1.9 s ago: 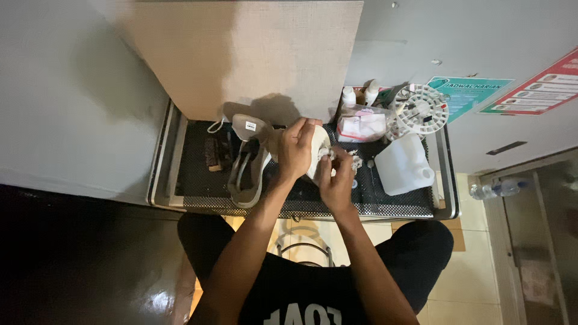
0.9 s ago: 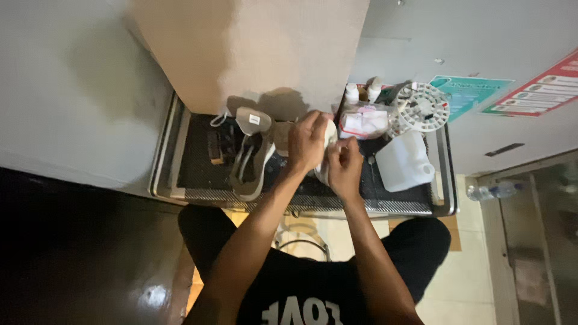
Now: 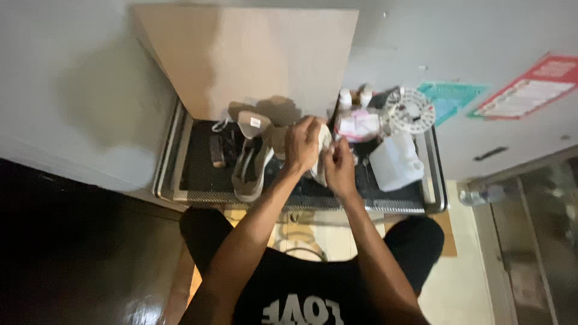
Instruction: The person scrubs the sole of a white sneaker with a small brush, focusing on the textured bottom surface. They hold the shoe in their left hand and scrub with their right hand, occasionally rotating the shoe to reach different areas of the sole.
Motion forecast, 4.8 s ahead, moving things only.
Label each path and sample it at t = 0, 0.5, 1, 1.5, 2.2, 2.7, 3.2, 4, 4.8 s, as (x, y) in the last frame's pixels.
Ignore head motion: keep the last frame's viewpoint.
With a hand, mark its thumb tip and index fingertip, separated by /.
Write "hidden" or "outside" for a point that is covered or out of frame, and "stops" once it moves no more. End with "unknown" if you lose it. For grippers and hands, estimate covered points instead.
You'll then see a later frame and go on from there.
small whitish scrubbing wad: (329, 147) (326, 159) (328, 158) (329, 144) (314, 151) (315, 142) (318, 142) (328, 164) (321, 149)
left hand: (317, 124)/(324, 128) (314, 124)/(323, 126) (314, 126)/(323, 127) (304, 121)/(322, 128) (291, 125)/(320, 129) (296, 126)/(320, 131) (304, 121)/(321, 128) stops
right hand: (331, 154)/(332, 153) (327, 161)/(331, 163) (331, 161)/(331, 165) (330, 148)/(329, 146) (314, 158)/(309, 158) (317, 152)/(313, 144) (321, 149)/(321, 156) (322, 173)/(323, 181) (324, 158)/(323, 152)

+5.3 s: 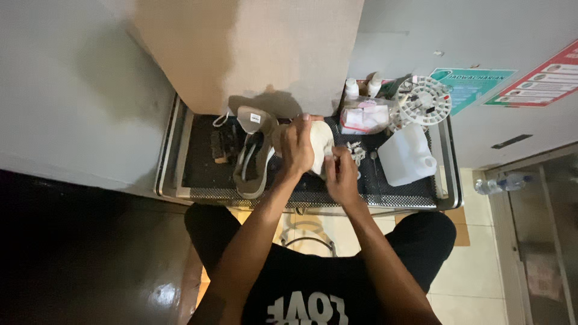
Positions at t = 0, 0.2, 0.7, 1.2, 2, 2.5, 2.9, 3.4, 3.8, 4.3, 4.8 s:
small whitish scrubbing wad: (330, 153) (330, 152) (336, 150) (332, 146) (333, 119) (335, 123) (330, 128) (338, 145) (330, 150) (326, 121) (324, 123)
left hand: (305, 121)/(322, 124) (306, 122)/(323, 124) (315, 120)/(329, 123) (312, 117)/(327, 120) (328, 122)/(332, 124) (329, 116)/(333, 123) (325, 114)/(336, 117) (313, 114)/(334, 116) (313, 116)/(335, 119) (306, 115)/(325, 117) (307, 117)/(326, 119)
right hand: (331, 160)/(333, 156) (331, 162)/(332, 155) (337, 163)/(338, 152) (331, 159)/(336, 150) (337, 132)/(329, 126) (334, 136)/(336, 128) (330, 138)/(330, 132) (338, 153)/(343, 147) (334, 158)/(335, 153) (328, 129)/(330, 127) (326, 127)/(330, 133)

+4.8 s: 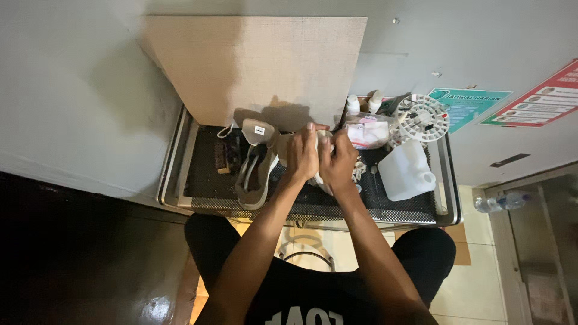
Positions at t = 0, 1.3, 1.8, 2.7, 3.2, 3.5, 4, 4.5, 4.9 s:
small whitish scrubbing wad: (326, 137) (332, 145) (331, 152) (322, 147) (327, 140) (320, 143) (331, 148) (330, 148) (324, 150)
right hand: (329, 142)/(332, 147) (330, 151)/(331, 144) (328, 162)/(331, 152) (321, 160)/(319, 156) (329, 152)/(331, 142) (323, 155)/(320, 145) (332, 156)/(330, 155) (335, 156)/(332, 155) (324, 160)/(326, 172)

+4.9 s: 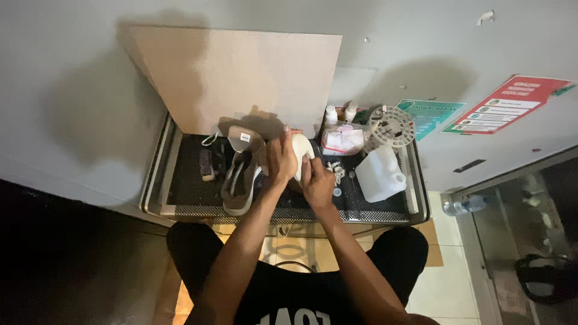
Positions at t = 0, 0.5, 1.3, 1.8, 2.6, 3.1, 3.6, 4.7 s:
small whitish scrubbing wad: (307, 155) (307, 148) (308, 154) (306, 157) (307, 167) (312, 167) (315, 171) (313, 158)
right hand: (307, 164)/(309, 175) (308, 155)/(308, 157) (305, 154)/(307, 157) (308, 169)/(309, 157) (307, 170)/(309, 172) (313, 171)/(312, 172) (317, 173)/(317, 176) (312, 163)/(312, 168)

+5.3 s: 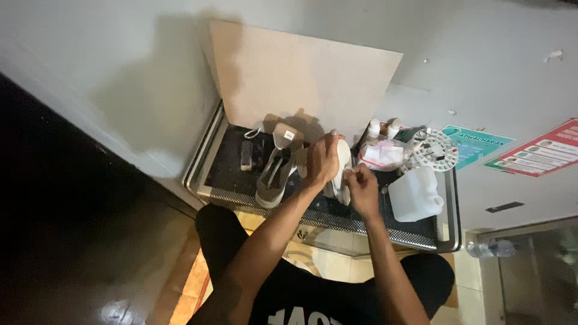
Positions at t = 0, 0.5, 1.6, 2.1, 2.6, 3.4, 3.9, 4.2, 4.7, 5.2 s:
small whitish scrubbing wad: (351, 171) (347, 169) (349, 167) (348, 163) (347, 167) (338, 166) (337, 152) (330, 180) (328, 177) (328, 182)
left hand: (333, 135)/(345, 142) (327, 134)/(340, 142) (330, 135)/(341, 141) (328, 131)/(338, 136) (326, 133)/(338, 140) (342, 129)/(350, 135) (352, 134)/(360, 141) (350, 134)/(357, 141) (350, 133)/(359, 141) (345, 137)/(352, 145)
right hand: (348, 175)/(349, 181) (346, 174)/(347, 177) (350, 171)/(348, 174) (348, 167)/(347, 170) (347, 171)/(344, 175) (338, 172)/(338, 172) (330, 167)/(333, 165) (324, 191)/(328, 191) (320, 189)/(320, 183) (321, 194)/(320, 188)

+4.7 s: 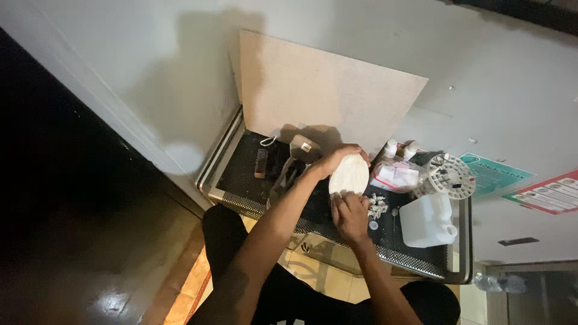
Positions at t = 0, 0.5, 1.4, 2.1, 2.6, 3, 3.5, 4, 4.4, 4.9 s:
small whitish scrubbing wad: (342, 194) (341, 199) (349, 171) (348, 198) (346, 198) (350, 178) (350, 177) (351, 176) (348, 180) (352, 177)
left hand: (370, 153)/(377, 162) (364, 157)/(370, 164) (371, 154)/(377, 161) (368, 155)/(375, 162) (362, 155)/(370, 161) (367, 160)/(369, 161) (362, 160)/(364, 161) stops
right hand: (332, 205)/(334, 199) (333, 210)/(333, 203) (346, 180)/(347, 175) (341, 205)/(342, 199) (342, 206)/(344, 197) (347, 188)/(347, 181) (345, 189)/(346, 184) (350, 186)/(349, 181) (345, 191)/(344, 188) (351, 186)/(350, 184)

